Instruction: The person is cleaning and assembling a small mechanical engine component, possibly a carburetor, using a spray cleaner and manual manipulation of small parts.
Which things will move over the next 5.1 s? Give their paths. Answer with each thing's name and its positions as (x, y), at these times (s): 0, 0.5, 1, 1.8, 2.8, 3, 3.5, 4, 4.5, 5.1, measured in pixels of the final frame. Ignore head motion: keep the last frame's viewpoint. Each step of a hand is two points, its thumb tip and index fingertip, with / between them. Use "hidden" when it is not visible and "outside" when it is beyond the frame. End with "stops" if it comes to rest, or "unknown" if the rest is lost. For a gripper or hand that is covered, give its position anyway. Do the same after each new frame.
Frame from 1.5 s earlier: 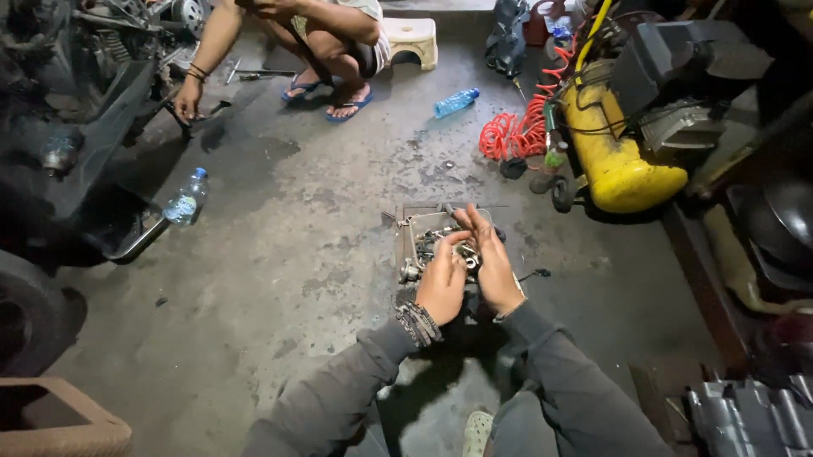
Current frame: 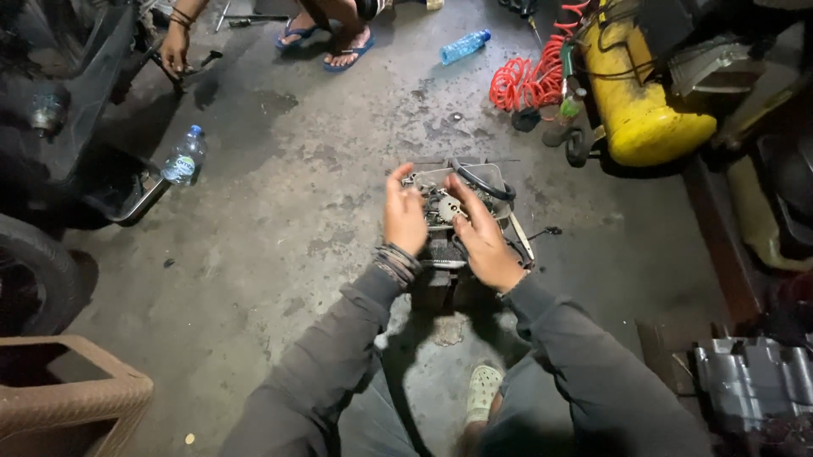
small metal socket wrench: (418, 193) (436, 202) (408, 183) (406, 186) (417, 190) (452, 208) (408, 185) (454, 207) (430, 202) (443, 200)
left hand: (410, 192)/(412, 164) (427, 198)/(428, 169) (398, 177)/(393, 150) (393, 181)/(388, 158) (415, 186)/(413, 159) (448, 204)/(452, 174) (395, 181)/(393, 161) (450, 214)/(452, 184) (430, 197)/(426, 169) (439, 195)/(439, 164)
right hand: (456, 217)/(452, 178) (463, 213)/(453, 179) (456, 223)/(443, 187) (459, 225)/(450, 181) (457, 218)/(460, 174) (465, 210)/(466, 171) (471, 209)/(470, 171) (466, 209)/(465, 173) (471, 206)/(467, 170) (461, 210)/(457, 177)

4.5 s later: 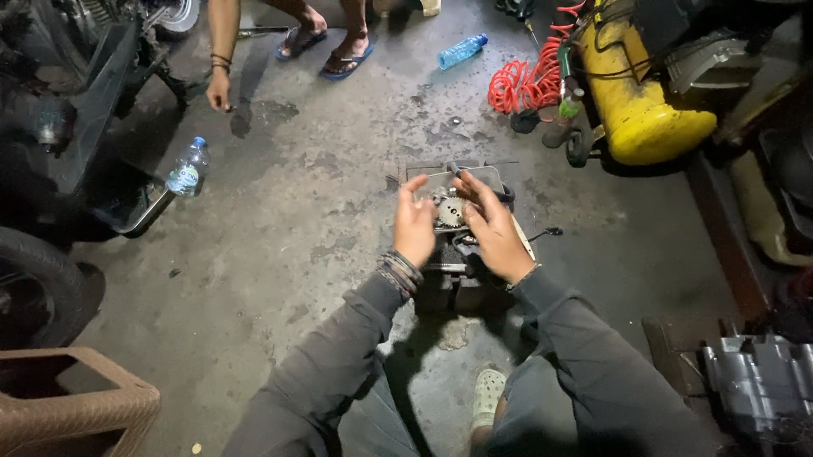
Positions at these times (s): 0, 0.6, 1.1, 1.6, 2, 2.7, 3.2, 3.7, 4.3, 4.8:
small metal socket wrench: (429, 206) (442, 203) (441, 205) (416, 194) (440, 204) (432, 202) (425, 199) (453, 207) (449, 207) (420, 195)
left hand: (429, 201)/(424, 173) (437, 199)/(436, 168) (435, 202)/(434, 172) (417, 187)/(416, 161) (435, 196)/(437, 163) (428, 195)/(429, 166) (420, 193)/(422, 165) (451, 216)/(457, 184) (448, 212)/(450, 181) (413, 190)/(412, 168)
right hand: (469, 209)/(464, 174) (459, 213)/(455, 180) (451, 221)/(451, 185) (453, 224)/(451, 182) (447, 226)/(444, 184) (457, 220)/(457, 179) (453, 221)/(451, 181) (459, 217)/(461, 181) (459, 215)/(457, 180) (455, 214)/(447, 183)

